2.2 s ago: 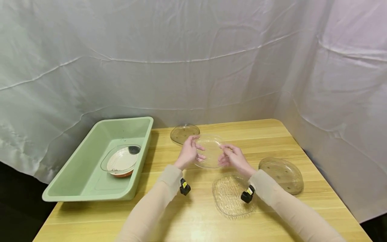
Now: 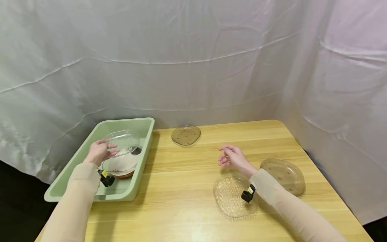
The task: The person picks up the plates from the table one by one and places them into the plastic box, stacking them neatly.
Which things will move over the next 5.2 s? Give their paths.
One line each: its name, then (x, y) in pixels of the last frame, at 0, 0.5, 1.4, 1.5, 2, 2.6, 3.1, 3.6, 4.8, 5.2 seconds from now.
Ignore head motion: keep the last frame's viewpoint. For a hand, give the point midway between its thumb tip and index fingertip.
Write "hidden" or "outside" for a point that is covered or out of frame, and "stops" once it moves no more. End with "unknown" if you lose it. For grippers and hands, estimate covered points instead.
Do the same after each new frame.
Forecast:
clear plastic plate: (122, 143) (120, 152) (123, 158) stops
left hand: (109, 143) (105, 152) unknown
right hand: (222, 149) (222, 150) (222, 152) (222, 152) (223, 153) (223, 153) (226, 152) (234, 150) (233, 171) (231, 177)

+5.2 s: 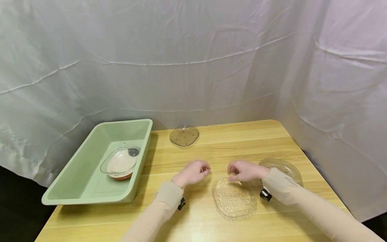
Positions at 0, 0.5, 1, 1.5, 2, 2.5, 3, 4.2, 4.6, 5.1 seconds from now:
clear textured plastic plate: (234, 198) (234, 198) (234, 197) (233, 195) (230, 190) (222, 181) (216, 178) (208, 158) (207, 153) (203, 152)
left hand: (212, 171) (212, 172) (210, 171) (208, 171) (205, 162) (202, 158) (198, 153) (187, 144) (187, 142) (192, 145)
right hand: (229, 177) (230, 181) (231, 178) (231, 176) (230, 172) (227, 167) (224, 166) (220, 155) (218, 152) (214, 152)

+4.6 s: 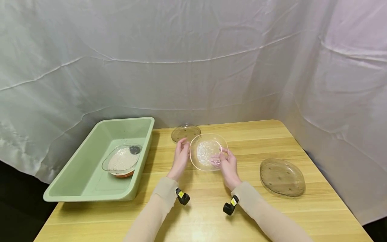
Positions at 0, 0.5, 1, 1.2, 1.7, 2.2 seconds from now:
clear textured plastic plate: (209, 152) (205, 152) (204, 152) (202, 152) (197, 144) (182, 136)
left hand: (189, 141) (194, 144) (194, 145) (193, 144) (187, 136) (174, 128)
right hand: (220, 151) (216, 151) (215, 152) (216, 151) (222, 145) (218, 142)

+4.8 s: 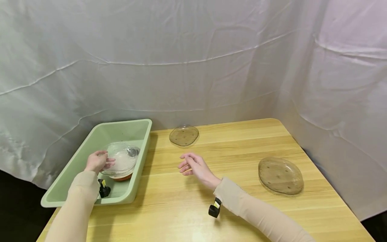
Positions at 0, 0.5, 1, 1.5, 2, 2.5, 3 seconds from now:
left hand: (108, 153) (105, 152) (104, 162) (105, 161) (106, 157) (110, 143) (129, 129)
right hand: (184, 157) (184, 157) (185, 158) (186, 158) (191, 157) (198, 153) (210, 147)

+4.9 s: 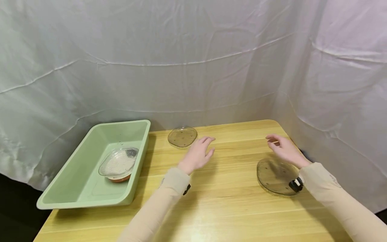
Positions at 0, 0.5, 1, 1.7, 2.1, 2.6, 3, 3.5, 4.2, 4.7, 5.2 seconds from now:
large smoky brown plastic plate: (279, 177) (279, 177) (279, 177) (279, 177) (274, 175) (265, 172) (257, 170) (246, 169) (237, 168) (230, 168) (221, 165)
left hand: (217, 144) (226, 154) (231, 159) (233, 162) (233, 162) (231, 162) (228, 161) (220, 157) (210, 154) (203, 151) (197, 148)
right hand: (268, 140) (276, 146) (281, 155) (280, 165) (277, 167) (268, 163) (259, 160) (249, 158) (242, 158) (237, 157) (229, 156)

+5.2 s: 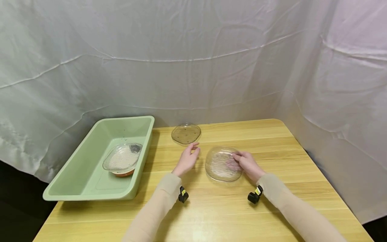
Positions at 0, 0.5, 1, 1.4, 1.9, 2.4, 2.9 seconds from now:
large smoky brown plastic plate: (224, 164) (217, 163) (212, 163) (211, 163) (210, 164) (210, 164) (201, 153)
right hand: (232, 155) (226, 153) (221, 153) (219, 154) (219, 154) (218, 154) (221, 148)

